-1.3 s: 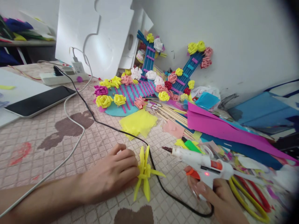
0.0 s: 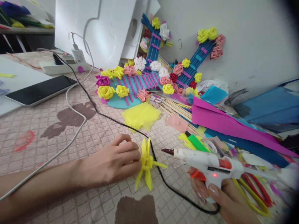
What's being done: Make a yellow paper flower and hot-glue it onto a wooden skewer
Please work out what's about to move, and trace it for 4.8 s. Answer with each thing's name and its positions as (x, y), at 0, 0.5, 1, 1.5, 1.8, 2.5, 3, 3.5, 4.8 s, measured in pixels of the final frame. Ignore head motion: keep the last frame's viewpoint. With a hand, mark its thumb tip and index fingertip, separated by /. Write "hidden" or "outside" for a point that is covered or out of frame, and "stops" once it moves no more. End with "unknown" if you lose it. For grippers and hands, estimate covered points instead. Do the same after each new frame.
white hot glue gun: (212, 164) (204, 168) (197, 176) (188, 179) (187, 179) (184, 178) (186, 179) (193, 172) (169, 108)
left hand: (138, 168)/(141, 170) (138, 165)/(141, 167) (137, 164)/(141, 167) (138, 167)/(139, 168) (138, 167)/(138, 170) (137, 167)/(138, 170) (139, 165)/(139, 168) (143, 163)/(142, 164) (144, 158)/(141, 161)
right hand: (206, 184)/(193, 187) (197, 188)/(194, 192) (190, 193)/(187, 188) (185, 196)/(175, 180) (184, 197)/(173, 177) (183, 194)/(177, 188) (185, 194)/(175, 178) (189, 191)/(184, 179) (169, 117)/(169, 112)

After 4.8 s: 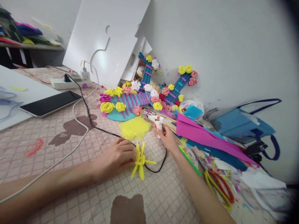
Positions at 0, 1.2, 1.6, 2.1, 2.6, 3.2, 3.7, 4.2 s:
left hand: (137, 161)/(134, 164) (137, 161)/(138, 154) (137, 161)/(138, 155) (136, 161)/(138, 154) (138, 163)/(140, 154) (136, 164)/(141, 152) stops
right hand: (158, 129)/(158, 125) (144, 165)/(146, 154) (144, 165)/(146, 155) (144, 164)/(146, 155) (144, 165)/(146, 156) (149, 162)/(149, 153) (144, 164)/(146, 153) (144, 164)/(146, 154)

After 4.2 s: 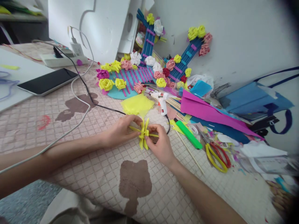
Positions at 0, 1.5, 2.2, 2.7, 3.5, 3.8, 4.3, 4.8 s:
yellow paper flower: (144, 133) (172, 139) (169, 137) (163, 131) (163, 133) (163, 133) (164, 136) (163, 136)
wooden skewer: (188, 152) (188, 152) (188, 152) (186, 148) (186, 147) (177, 148) (178, 155) (178, 156)
left hand: (141, 133)/(143, 125) (175, 148)/(170, 135) (170, 143)/(166, 133) (163, 134)/(160, 123) (164, 136)/(160, 125) (164, 136)/(161, 125) (166, 138)/(163, 127) (163, 139)/(160, 127)
right hand: (147, 137)/(149, 129) (173, 145)/(179, 135) (181, 142)/(182, 134) (186, 144)/(185, 143) (187, 149)/(181, 141) (180, 153)/(172, 149) (169, 157)/(164, 151) (172, 156)/(165, 151)

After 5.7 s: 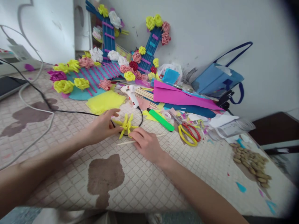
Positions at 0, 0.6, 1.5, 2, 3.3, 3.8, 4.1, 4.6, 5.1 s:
wooden skewer: (142, 139) (143, 139) (142, 135) (145, 135) stops
left hand: (122, 127)/(120, 112) (122, 132)/(128, 130) (122, 136)/(126, 132) (125, 137)/(126, 135) (125, 132)/(123, 136) stops
right hand: (134, 138)/(129, 137) (134, 139)/(129, 137) (134, 137)/(134, 136) (134, 137)/(133, 135) (131, 136)/(129, 134) (129, 134)/(128, 134) stops

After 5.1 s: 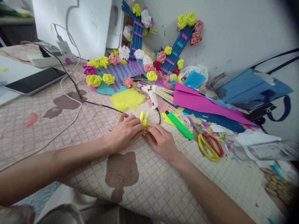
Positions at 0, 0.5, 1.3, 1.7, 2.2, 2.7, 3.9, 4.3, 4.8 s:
wooden skewer: (164, 137) (164, 137) (164, 137) (163, 138) (161, 134) (163, 136) (157, 133) stops
right hand: (148, 134)/(145, 133) (148, 134)/(145, 134) (149, 135)/(145, 132) (148, 134)/(145, 134) (148, 135)/(145, 132) (148, 134)/(145, 133) (142, 139)/(144, 144) (147, 135)/(145, 131) (145, 133)/(145, 136)

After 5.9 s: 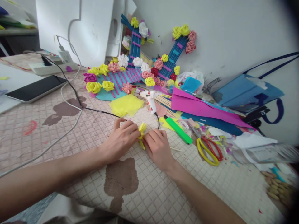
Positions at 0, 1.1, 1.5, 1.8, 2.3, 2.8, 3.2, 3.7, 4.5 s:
white hot glue gun: (150, 98) (150, 98) (150, 98) (150, 98) (150, 96) (166, 107) (173, 130) (160, 124) (167, 109)
yellow paper flower: (142, 134) (140, 134) (140, 135) (136, 143) (131, 143) (130, 142) (130, 148) (130, 147) (130, 143)
wooden skewer: (156, 142) (161, 143) (177, 138) (174, 133) (168, 141) (168, 141) (168, 141) hidden hidden
yellow crepe paper sheet: (130, 105) (130, 105) (130, 105) (130, 105) (130, 105) (133, 105) (131, 132) (129, 129) (131, 105)
left hand: (140, 137)/(138, 139) (137, 135)/(135, 138) (137, 136)/(136, 138) (131, 146)/(133, 149) (125, 146)/(127, 152) (124, 146)/(127, 149) (123, 147)/(127, 151) (124, 147)/(128, 150) (124, 145)/(127, 148)
right hand: (145, 140)/(144, 143) (159, 143)/(157, 146) (172, 135)/(172, 136) (171, 131)/(172, 131) (148, 106)/(152, 103) (165, 118)/(166, 125) (168, 141)/(169, 140) (163, 135)/(152, 137) (167, 117)/(160, 118)

